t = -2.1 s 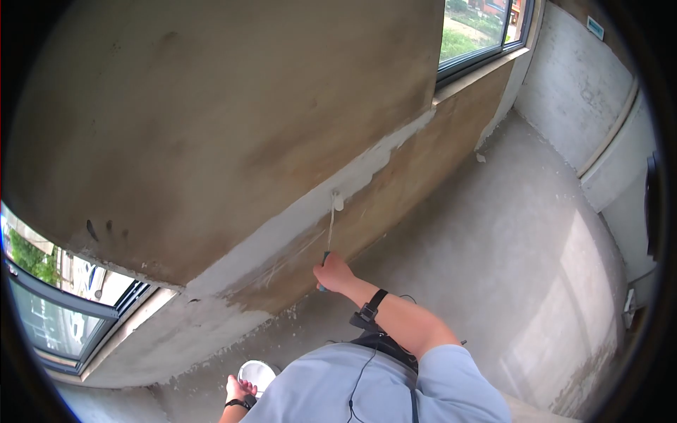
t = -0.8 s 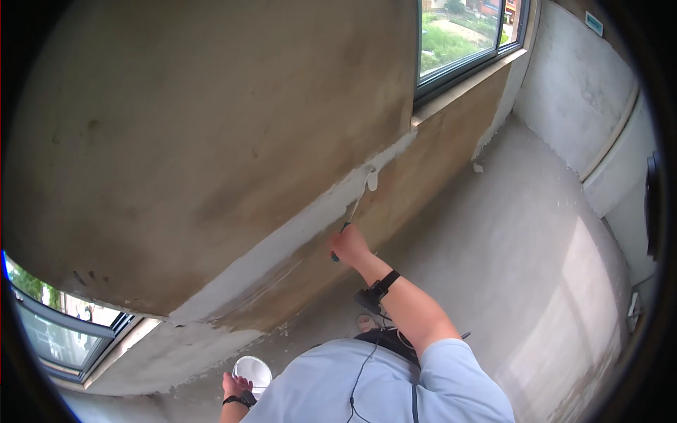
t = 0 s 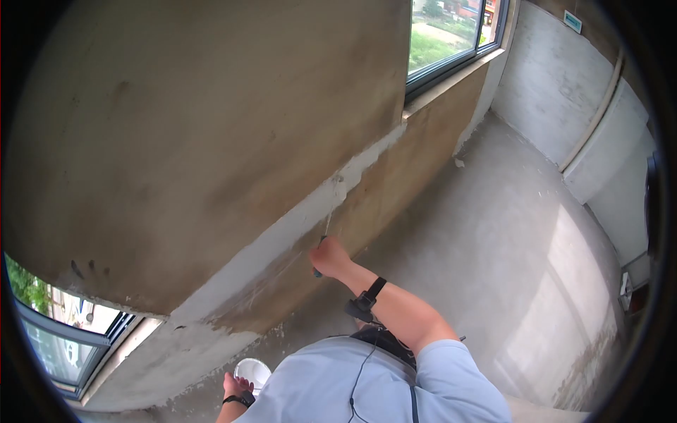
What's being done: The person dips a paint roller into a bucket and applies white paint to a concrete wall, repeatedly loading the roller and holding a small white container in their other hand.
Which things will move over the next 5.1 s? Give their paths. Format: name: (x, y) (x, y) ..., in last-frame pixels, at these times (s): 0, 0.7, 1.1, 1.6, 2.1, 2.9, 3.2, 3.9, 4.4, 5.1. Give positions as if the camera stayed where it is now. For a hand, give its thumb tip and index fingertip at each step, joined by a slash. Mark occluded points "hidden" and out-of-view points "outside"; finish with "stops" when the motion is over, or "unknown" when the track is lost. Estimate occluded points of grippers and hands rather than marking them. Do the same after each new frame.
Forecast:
small paint roller with blue handle: (329, 221) (322, 223) (367, 177) (394, 151) (336, 206) (332, 210) (366, 174) (395, 151) (347, 201) (301, 248)
small white paint pail: (253, 375) (244, 381) (260, 364) (257, 339) (244, 363) (236, 371) (249, 355) (249, 342) (235, 363) (231, 384)
left hand: (230, 373)/(238, 377) (224, 379)/(231, 384) (236, 363)/(245, 367) (236, 338)/(243, 342) (222, 359)/(229, 363) (216, 368)/(223, 374) (224, 352)/(231, 357) (229, 340)/(234, 346) (215, 359)/(222, 363) (210, 379)/(218, 385)
right hand: (315, 254)/(323, 263) (306, 262)/(314, 268) (349, 210)/(354, 218) (377, 175)/(378, 183) (318, 239)/(324, 248) (313, 246)/(319, 255) (347, 205)/(350, 215) (381, 174)/(383, 182) (336, 241)/(341, 240) (289, 290)/(294, 290)

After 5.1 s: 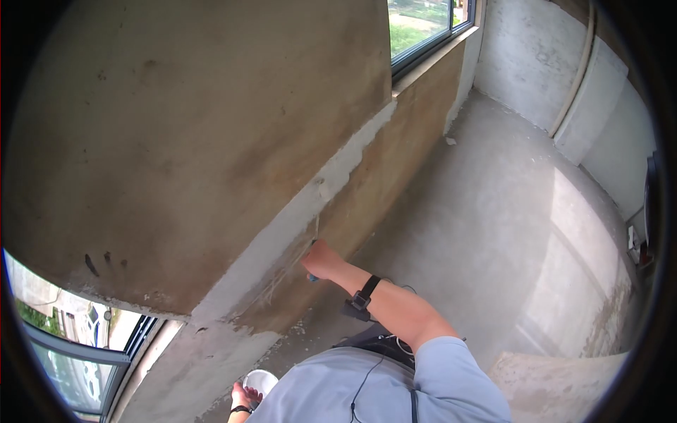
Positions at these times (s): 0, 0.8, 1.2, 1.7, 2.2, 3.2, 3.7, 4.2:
small paint roller with blue handle: (317, 222) (358, 164) (342, 187) (335, 196) (354, 168) (342, 185) (385, 134) (405, 111)
small white paint pail: (260, 384) (275, 351) (276, 350) (267, 364) (265, 357) (267, 359) (273, 342) (280, 323)
left hand: (238, 382)/(248, 387) (252, 353)/(259, 356) (256, 349)/(262, 353) (247, 359)/(254, 365) (241, 357)/(249, 361) (246, 356)/(253, 362) (249, 344)/(258, 348) (258, 325)/(265, 332)
right hand: (311, 266)/(316, 266) (348, 203)/(351, 206) (339, 229)/(342, 230) (331, 240)/(332, 239) (346, 205)/(347, 206) (337, 229)/(339, 226) (375, 161)/(380, 165) (398, 131)/(401, 138)

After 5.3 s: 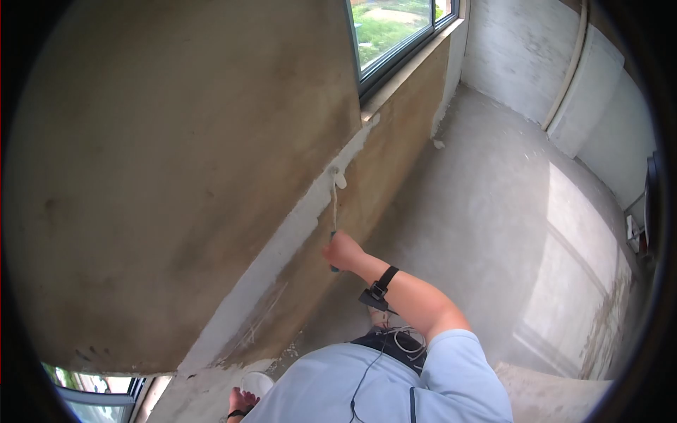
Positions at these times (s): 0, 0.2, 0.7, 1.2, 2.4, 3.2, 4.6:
small paint roller with blue handle: (335, 210) (346, 193) (377, 146) (347, 197) (358, 178) (326, 239) hidden
left hand: (238, 386)/(244, 392) (239, 389)/(245, 394) (242, 392)/(247, 397) (236, 388)/(242, 393) (235, 401)/(241, 404) (240, 386)/(244, 392) unknown
right hand: (329, 250)/(336, 256) (339, 229)/(345, 235) (369, 173)/(373, 180) (341, 235)/(345, 239) (342, 208)/(347, 212) (322, 278)/(327, 279) unknown

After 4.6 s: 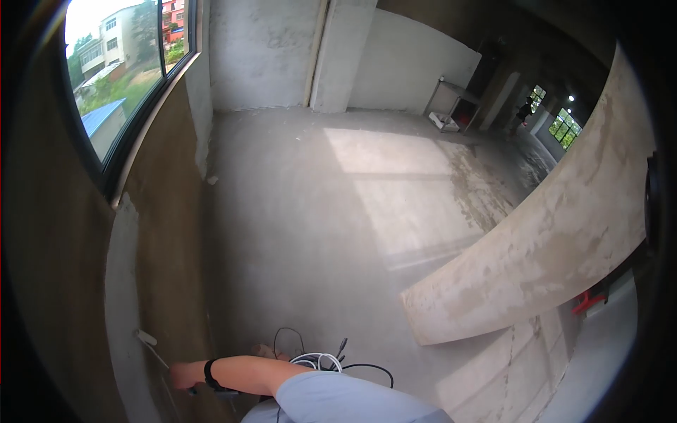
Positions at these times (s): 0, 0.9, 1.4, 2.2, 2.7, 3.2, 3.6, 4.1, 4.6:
small paint roller with blue handle: hidden (162, 311) (171, 313) (263, 280) (161, 250) (180, 244) (180, 247) (177, 248) (175, 243)

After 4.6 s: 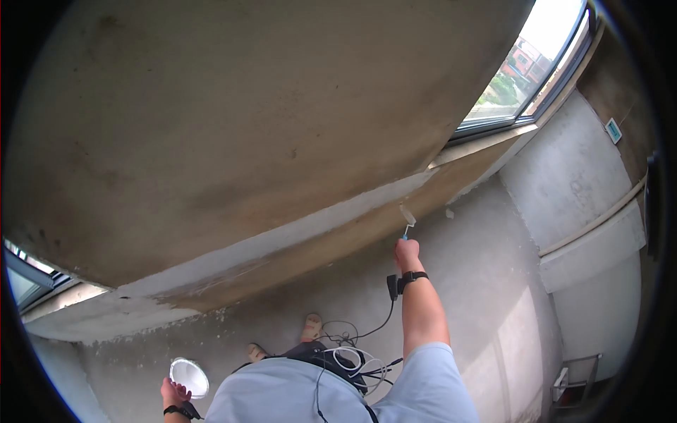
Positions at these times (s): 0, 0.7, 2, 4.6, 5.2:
small paint roller with blue handle: (408, 225) (389, 271) (147, 332) hidden (154, 319)
small white paint pail: (188, 379) (189, 387) outside outside outside
left hand: (170, 379)/(176, 383) (171, 382)/(177, 386) outside outside outside
right hand: (400, 247)/(398, 246) (392, 288)/(391, 288) (155, 336)/(155, 339) (149, 354)/(147, 351) (166, 315)/(165, 319)

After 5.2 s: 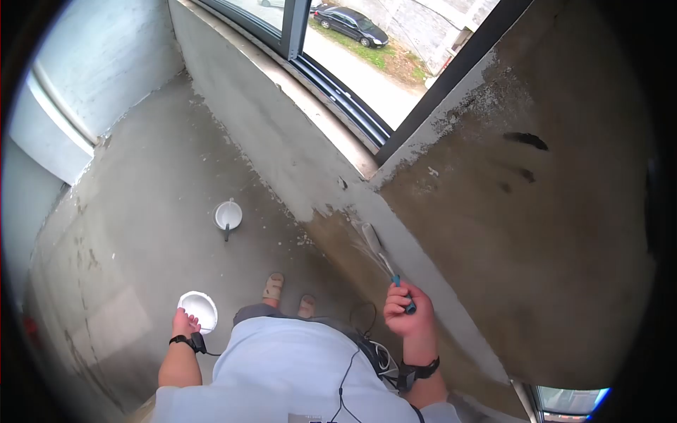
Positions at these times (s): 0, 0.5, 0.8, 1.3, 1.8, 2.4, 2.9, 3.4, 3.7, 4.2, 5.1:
small paint roller with blue handle: (388, 265) (403, 280) (381, 266) (353, 254) (367, 271) (407, 317) (408, 328) (418, 319) (426, 327) (404, 307) (403, 305)
small white paint pail: (198, 312) (212, 271) (206, 281) (193, 329) (195, 323) (197, 294) (210, 348) (215, 377) (215, 372) (211, 369) (223, 384)
left hand: (185, 311)/(190, 314) (197, 264)/(201, 270) (189, 275)/(194, 280) (176, 323)/(183, 327) (177, 315)/(184, 319) (183, 292)/(188, 295) (192, 340)/(197, 341) (196, 372)/(200, 371) (196, 368)/(199, 367) (193, 368)/(197, 371) (206, 377)/(210, 379)
right hand: (406, 283)/(403, 285) (420, 310)/(413, 309) (401, 289)/(398, 290) (368, 261)/(371, 266) (378, 285)/(379, 291) (411, 333)/(408, 336) (412, 354)/(411, 354) (419, 349)/(424, 344) (424, 358)/(426, 358) (409, 335)/(408, 336) (406, 331)/(407, 332)

